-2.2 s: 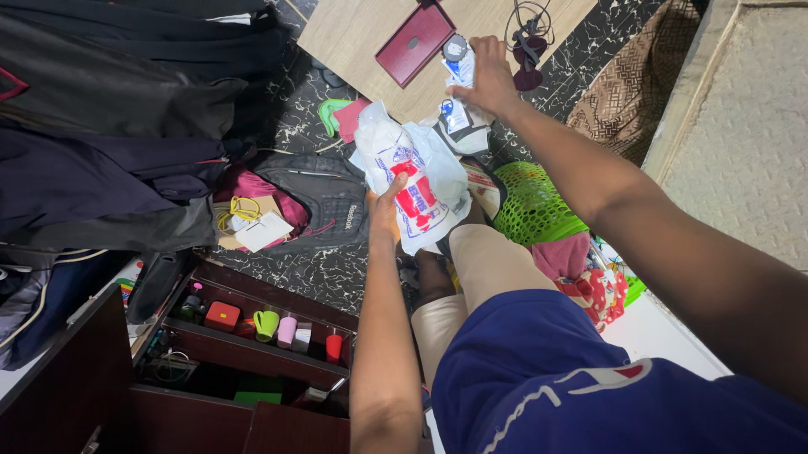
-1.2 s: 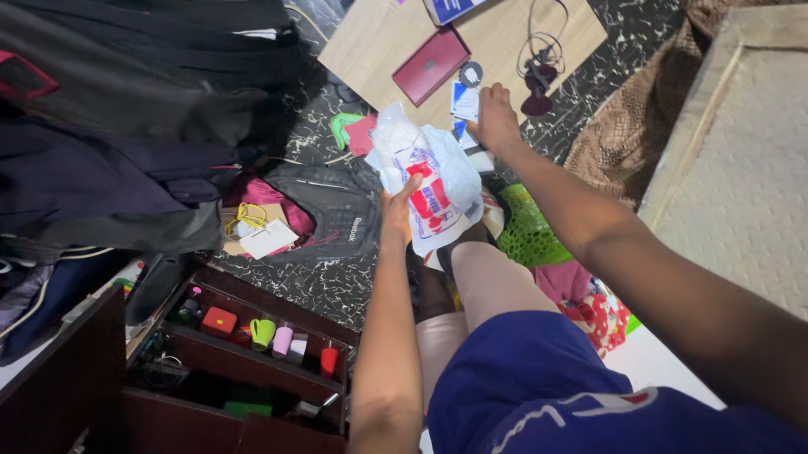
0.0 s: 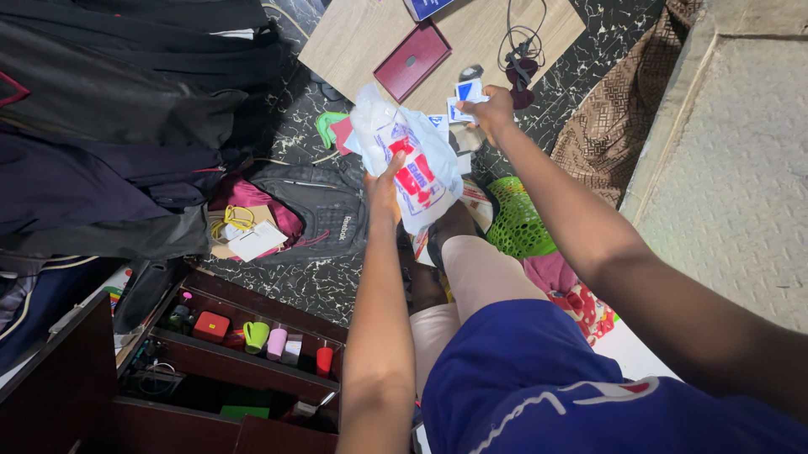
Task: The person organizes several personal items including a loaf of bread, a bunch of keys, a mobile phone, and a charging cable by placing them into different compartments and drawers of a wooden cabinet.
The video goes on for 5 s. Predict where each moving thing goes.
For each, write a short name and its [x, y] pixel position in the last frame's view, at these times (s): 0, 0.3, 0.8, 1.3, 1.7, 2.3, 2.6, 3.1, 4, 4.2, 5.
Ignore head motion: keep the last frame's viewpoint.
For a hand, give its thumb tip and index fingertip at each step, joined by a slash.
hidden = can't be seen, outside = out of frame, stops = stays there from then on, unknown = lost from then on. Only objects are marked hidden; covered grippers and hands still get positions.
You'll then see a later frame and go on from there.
white packet with red and blue print: [404, 164] [414, 138] [408, 125] [374, 147] [291, 279] outside outside outside outside outside outside
pale blue plastic pouch: [437, 149] [447, 160] [450, 100] [438, 133] [342, 236] outside outside outside outside outside outside
small blue and white sachets: [465, 100] [463, 105] [434, 125] [398, 173] [313, 306] outside outside outside outside outside outside
round black keychain: [471, 73] [466, 79] [453, 94] [424, 138] [322, 286] outside outside hidden hidden hidden hidden
left hand: [403, 156]/[390, 143] [420, 132]/[403, 121] [401, 132]/[404, 116] [400, 175]/[383, 145] [319, 298]/[306, 267] outside outside outside outside outside outside
right hand: [458, 106]/[467, 99] [457, 104]/[458, 105] [433, 130]/[432, 123] [402, 188]/[416, 171] [325, 336]/[323, 307] outside outside outside outside outside outside

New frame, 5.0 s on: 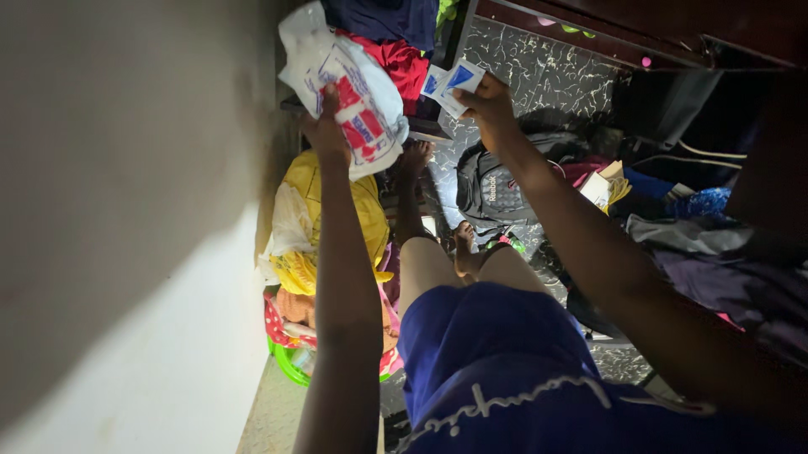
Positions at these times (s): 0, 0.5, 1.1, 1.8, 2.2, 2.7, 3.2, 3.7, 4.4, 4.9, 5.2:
white packet with red and blue print: [341, 98] [389, 60] [389, 62] [371, 84] [385, 101] [361, 125] [367, 136] [362, 73] [376, 73] [407, 48] [435, 39]
pale blue plastic pouch: [380, 95] [411, 41] [413, 50] [416, 60] [436, 93] [430, 84] [427, 10] [409, 6] stops
small blue and white sachets: [452, 86] [440, 95] [432, 102] hidden hidden hidden hidden hidden hidden hidden hidden
left hand: [332, 87]/[325, 77] [368, 29]/[365, 24] [375, 30]/[366, 23] [356, 70]/[366, 65] [378, 94]/[377, 79] [352, 120]/[361, 107] [351, 129]/[361, 118] [337, 70]/[348, 64] [355, 72]/[365, 75] [392, 42]/[388, 46] [423, 54]/[417, 46]
right hand: [455, 92]/[459, 79] [438, 101]/[441, 88] [443, 94]/[426, 95] [441, 37]/[445, 41] [421, 82]/[416, 59] [444, 68]/[453, 53] [400, 23]/outside [367, 52]/[360, 3] [367, 41]/[352, 6] [420, 75]/[420, 62] [432, 77]/[434, 59]

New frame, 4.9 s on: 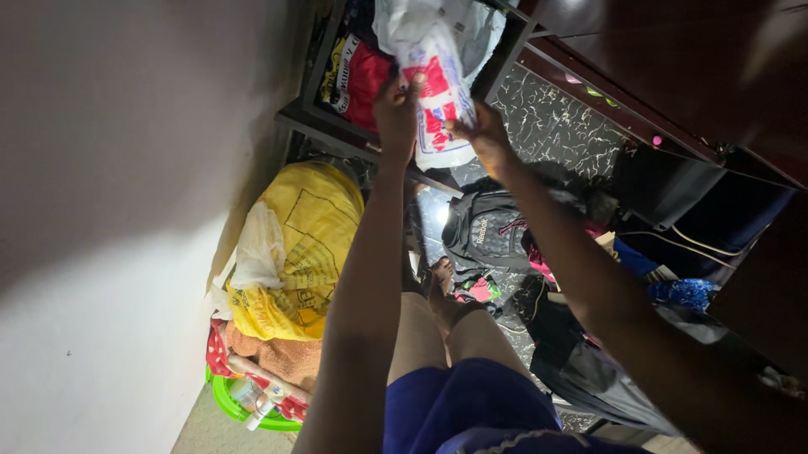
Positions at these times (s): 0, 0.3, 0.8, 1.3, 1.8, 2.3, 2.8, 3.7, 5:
white packet with red and blue print: [434, 88] [470, 85] [543, 122] outside hidden hidden hidden hidden hidden
left hand: [419, 78]/[412, 79] [451, 98]/[445, 87] [501, 150]/[481, 126] unknown
right hand: [445, 124]/[446, 107] [458, 129]/[462, 107] [531, 198]/[541, 132] outside outside unknown

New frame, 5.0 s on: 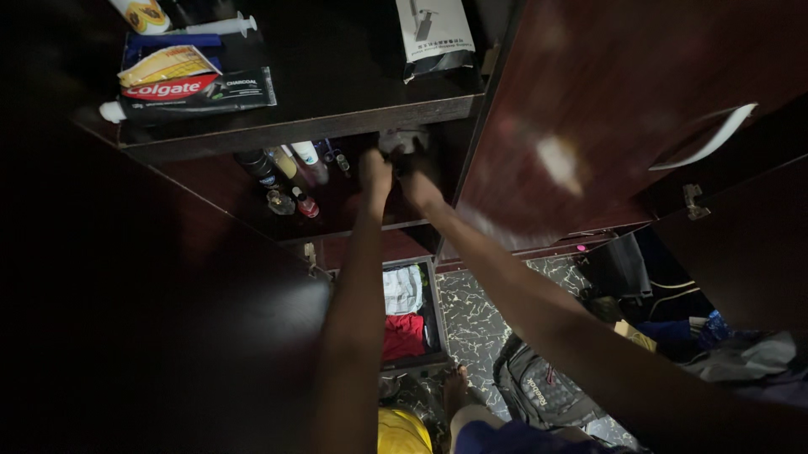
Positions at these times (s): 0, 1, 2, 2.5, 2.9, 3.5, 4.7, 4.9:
white packet with red and blue print: [404, 141] [416, 179] stops
round black keychain: hidden [420, 290] [462, 215] [436, 420] outside outside outside outside
left hand: [392, 154]/[384, 162] [404, 295]/[399, 268] [458, 216]/[452, 181] [408, 378]/[405, 351] outside outside outside outside
right hand: [403, 170]/[402, 163] [455, 234]/[445, 227] [494, 218]/[499, 194] [434, 391]/[427, 378] outside outside outside outside

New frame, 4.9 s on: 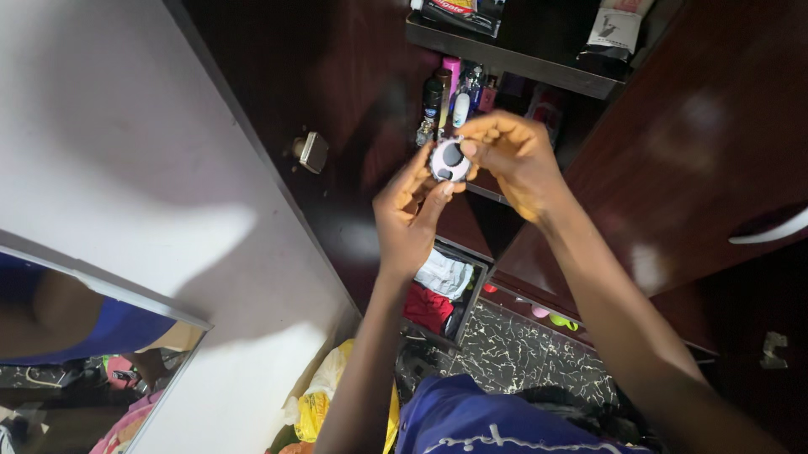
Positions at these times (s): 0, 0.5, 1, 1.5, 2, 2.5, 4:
round black keychain: [451, 160] [470, 205] [452, 226] [449, 219] [439, 172] [456, 108] outside
left hand: [449, 183]/[434, 140] [456, 224]/[474, 201] [432, 234]/[442, 210] [435, 235]/[433, 215] [432, 191]/[426, 176] [459, 130]/[456, 124] outside
right hand: [465, 146]/[460, 131] [468, 173]/[459, 169] [469, 209]/[457, 225] [472, 198]/[471, 196] [475, 130]/[470, 121] [470, 44]/[465, 37] outside

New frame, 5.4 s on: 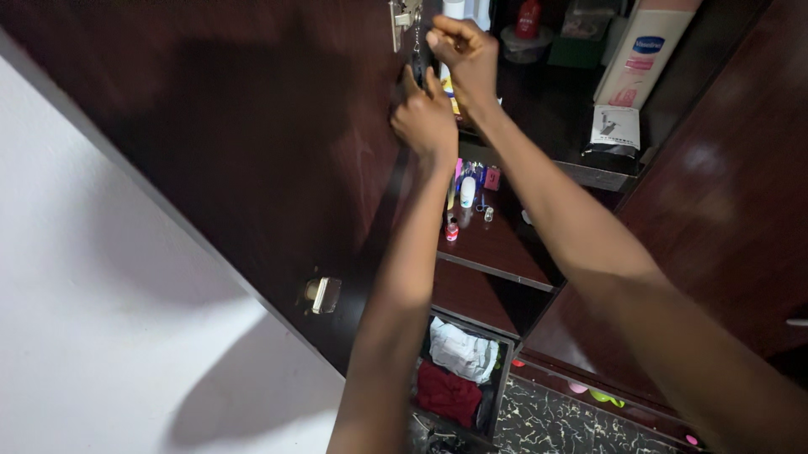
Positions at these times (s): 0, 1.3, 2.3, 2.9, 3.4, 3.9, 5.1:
round black keychain: [419, 69] [427, 70] [432, 58] [426, 61] [435, 74] [439, 85] [462, 75]
left hand: [428, 68]/[409, 65] [440, 88]/[419, 72] [423, 55]/[417, 47] [439, 69]/[440, 77] [448, 85]/[438, 82] [448, 85]/[434, 72] [449, 32]/[446, 36]
right hand: [430, 37]/[435, 18] [423, 32]/[433, 16] outside [423, 6]/[424, 12] [431, 12]/[424, 14] [440, 76]/[436, 69] [453, 51]/[450, 24]

